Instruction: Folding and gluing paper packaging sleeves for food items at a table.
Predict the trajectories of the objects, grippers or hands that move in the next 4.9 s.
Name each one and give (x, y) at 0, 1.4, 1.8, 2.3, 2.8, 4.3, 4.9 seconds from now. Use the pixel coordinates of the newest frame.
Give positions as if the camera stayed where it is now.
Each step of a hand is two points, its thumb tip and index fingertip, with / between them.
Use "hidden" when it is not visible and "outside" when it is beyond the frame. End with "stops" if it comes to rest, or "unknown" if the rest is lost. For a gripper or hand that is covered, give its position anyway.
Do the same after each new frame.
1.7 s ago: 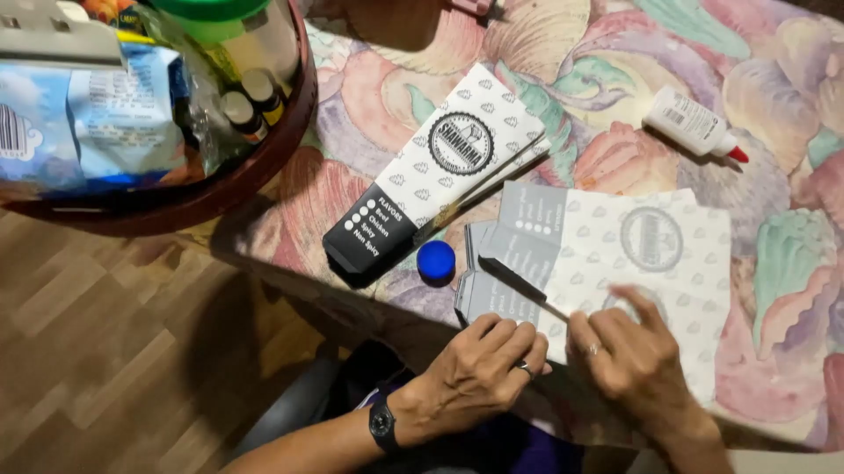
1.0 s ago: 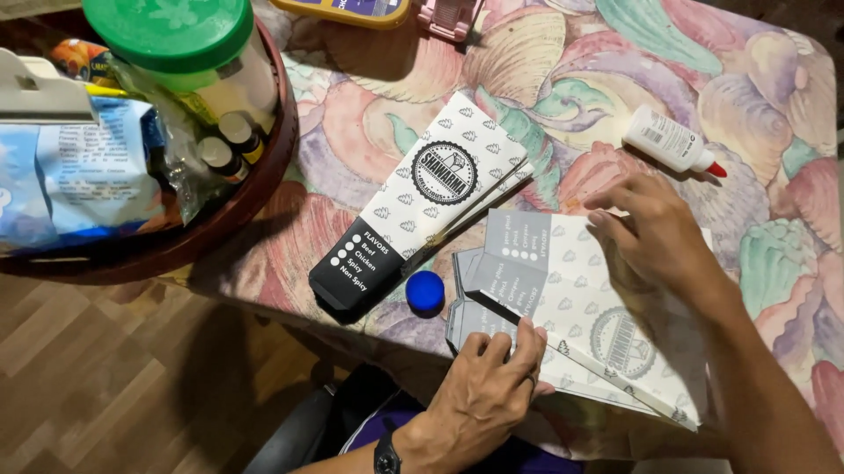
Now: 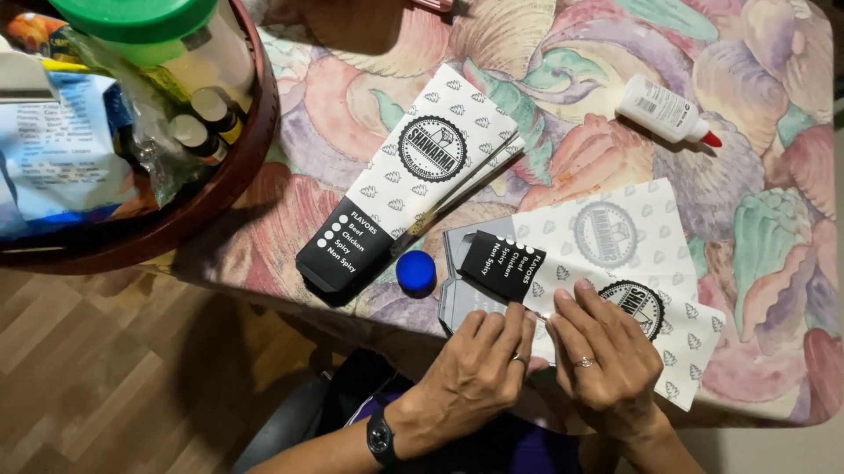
blue bottle cap: (415, 271) (415, 271) (415, 271) (415, 271) (415, 271) (494, 249) (467, 230)
printed shawarma paper sleeve: (593, 298) (594, 297) (594, 289) (593, 285) (590, 287) (573, 279) (596, 272)
left hand: (554, 353)/(532, 310) (495, 291)/(505, 288) (502, 288)/(508, 290) (502, 296)/(503, 299) (521, 302)/(526, 303) (553, 342)/(575, 321) (549, 358)/(571, 338)
right hand: (547, 320)/(553, 314) (642, 370)/(647, 362) (656, 361)/(653, 346) (648, 352)/(656, 344) (671, 363)/(648, 347) (498, 281)/(474, 249) (468, 247)/(455, 227)

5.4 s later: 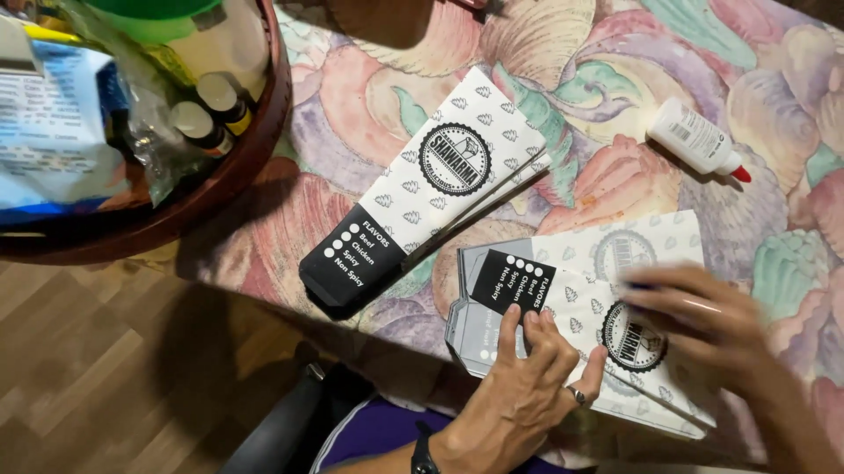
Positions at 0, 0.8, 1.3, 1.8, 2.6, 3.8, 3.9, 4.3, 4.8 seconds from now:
blue bottle cap: (634, 288) (688, 309) (722, 322) (512, 277) (778, 352) (782, 358) stops
printed shawarma paper sleeve: (596, 323) (601, 327) (595, 320) (611, 320) (630, 282) (434, 181) stops
printed shawarma paper sleeve: (600, 255) (600, 255) (600, 255) (600, 255) (600, 255) (600, 255) (600, 255) (595, 305) (592, 303)
left hand: (545, 382)/(601, 350) (542, 389)/(593, 359) (542, 381)/(602, 349) (569, 415)/(569, 365) (566, 295)/(636, 294) (478, 288)/(470, 263) (514, 359)/(527, 353) (554, 379)/(543, 383) (555, 376)/(546, 381)
right hand: (636, 327)/(625, 300) (558, 303)/(533, 281) (708, 351)/(715, 322) (511, 306)/(499, 285) (754, 345)/(768, 331) (626, 425)/(632, 408) (618, 412)/(626, 405) (618, 405)/(620, 400) (621, 405)/(619, 394)

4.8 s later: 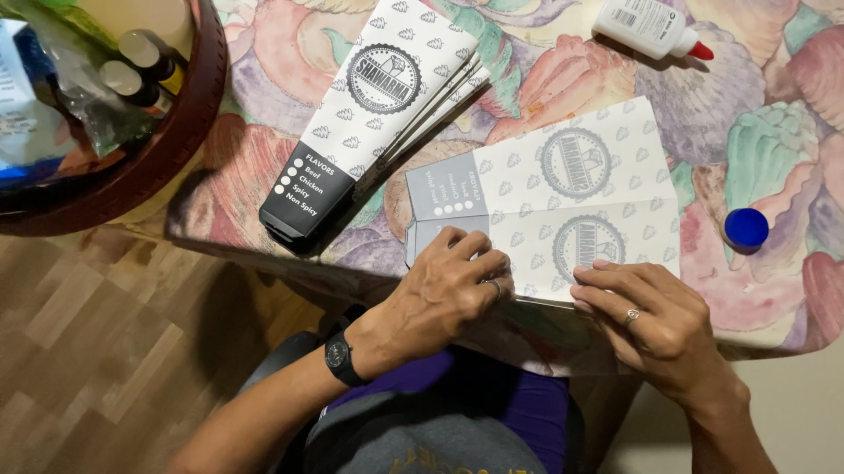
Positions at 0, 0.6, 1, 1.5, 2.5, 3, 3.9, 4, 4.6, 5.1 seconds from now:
left hand: (506, 279)/(501, 288) (508, 283)/(496, 288) (505, 266)/(496, 280) (494, 280)/(484, 295) (484, 283)/(484, 300) (487, 278)/(486, 297) (498, 275)/(491, 290) (500, 272)/(489, 289) (500, 274)/(497, 281) (493, 281)/(499, 282)
right hand: (581, 301)/(574, 290) (583, 288)/(588, 289) (578, 286)/(580, 279) (552, 297)/(551, 284) (551, 294)/(551, 285) (553, 290)/(557, 285) (553, 282)/(560, 283) (552, 281)/(559, 282) (555, 278)/(561, 279) (542, 284)/(536, 280)

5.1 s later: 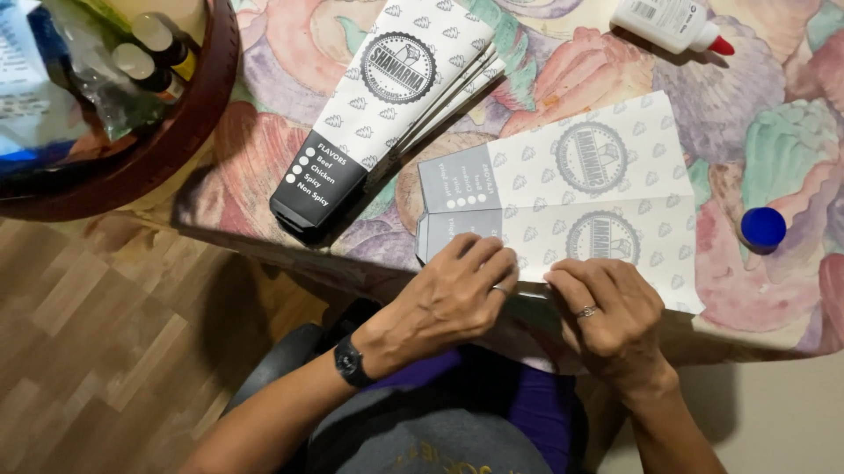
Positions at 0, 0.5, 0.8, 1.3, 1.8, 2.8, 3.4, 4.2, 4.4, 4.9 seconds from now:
left hand: (505, 274)/(510, 276) (462, 261)/(460, 266) (454, 263)/(458, 260) (422, 262)/(433, 247) (441, 261)/(435, 246) (446, 252)/(427, 257) (445, 248)/(415, 242) (469, 283)/(473, 261) (462, 300)/(478, 262) (473, 298)/(509, 269)
right hand: (554, 278)/(548, 274) (530, 275)/(537, 273) (512, 274)/(512, 270) (521, 272)/(510, 269) (508, 267)/(511, 267) (509, 265)/(517, 265) (508, 264)/(512, 266) (511, 268)/(513, 266) (531, 274)/(541, 271) (550, 275)/(557, 273)

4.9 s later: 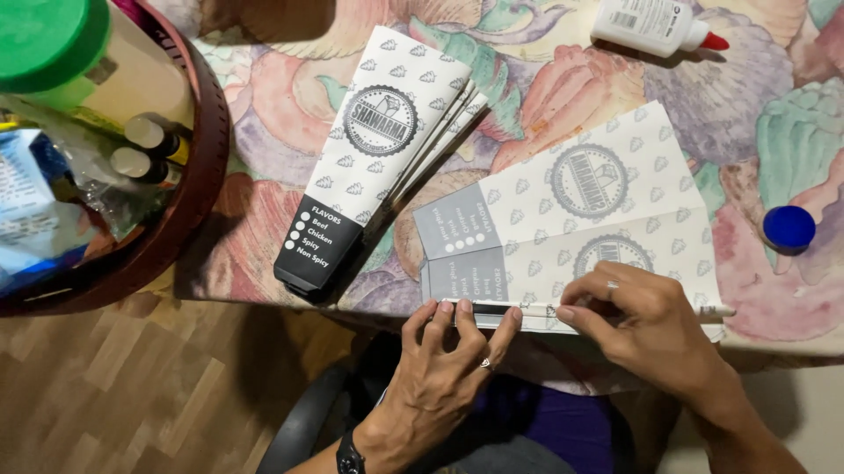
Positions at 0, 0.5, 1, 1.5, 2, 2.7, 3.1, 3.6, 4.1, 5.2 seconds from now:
blue bottle cap: (789, 228) (789, 228) (789, 228) (789, 228) (789, 228) (789, 228) (789, 228) (677, 290) (636, 328) (584, 321)
left hand: (481, 345)/(514, 313) (480, 336)/(530, 309) (471, 323)/(557, 308) (456, 319)/(579, 318) (463, 317)/(590, 312) (464, 315)/(584, 312) (456, 314)/(583, 314) (473, 327)/(575, 315) (468, 323)/(576, 306) (483, 338)/(507, 316)
right hand: (560, 309)/(566, 307) (602, 319)/(610, 311) (595, 311)/(596, 306) (624, 319)/(637, 316) (646, 316)/(675, 320) (662, 313)/(683, 309) (699, 315)/(707, 301) (672, 318)/(682, 301) (623, 356)/(633, 331) (578, 345)/(577, 321)

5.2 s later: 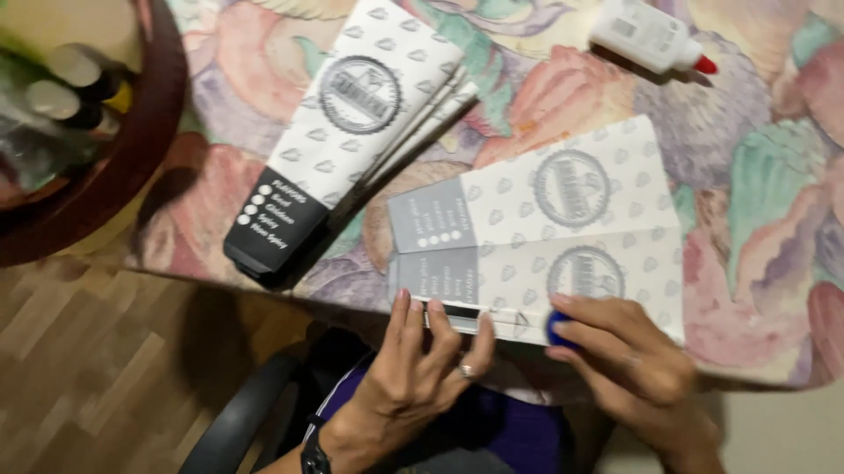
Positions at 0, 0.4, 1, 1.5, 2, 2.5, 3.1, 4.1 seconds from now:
blue bottle cap: (561, 329) (509, 324) (464, 305) (419, 310) (409, 287) (358, 256) stops
left hand: (460, 339)/(486, 319) (444, 344)/(472, 308) (487, 345)/(481, 308) (442, 334)/(424, 320) (416, 324)/(419, 314) (383, 291)/(400, 267) (426, 305)/(401, 332) (463, 316)/(421, 337)
right hand: (554, 353)/(557, 329) (508, 354)/(507, 326) (510, 339)/(521, 318) (531, 331)/(526, 329) (527, 329)/(527, 329) (520, 335)/(527, 327) (531, 332)/(528, 320) (533, 328)/(528, 320)

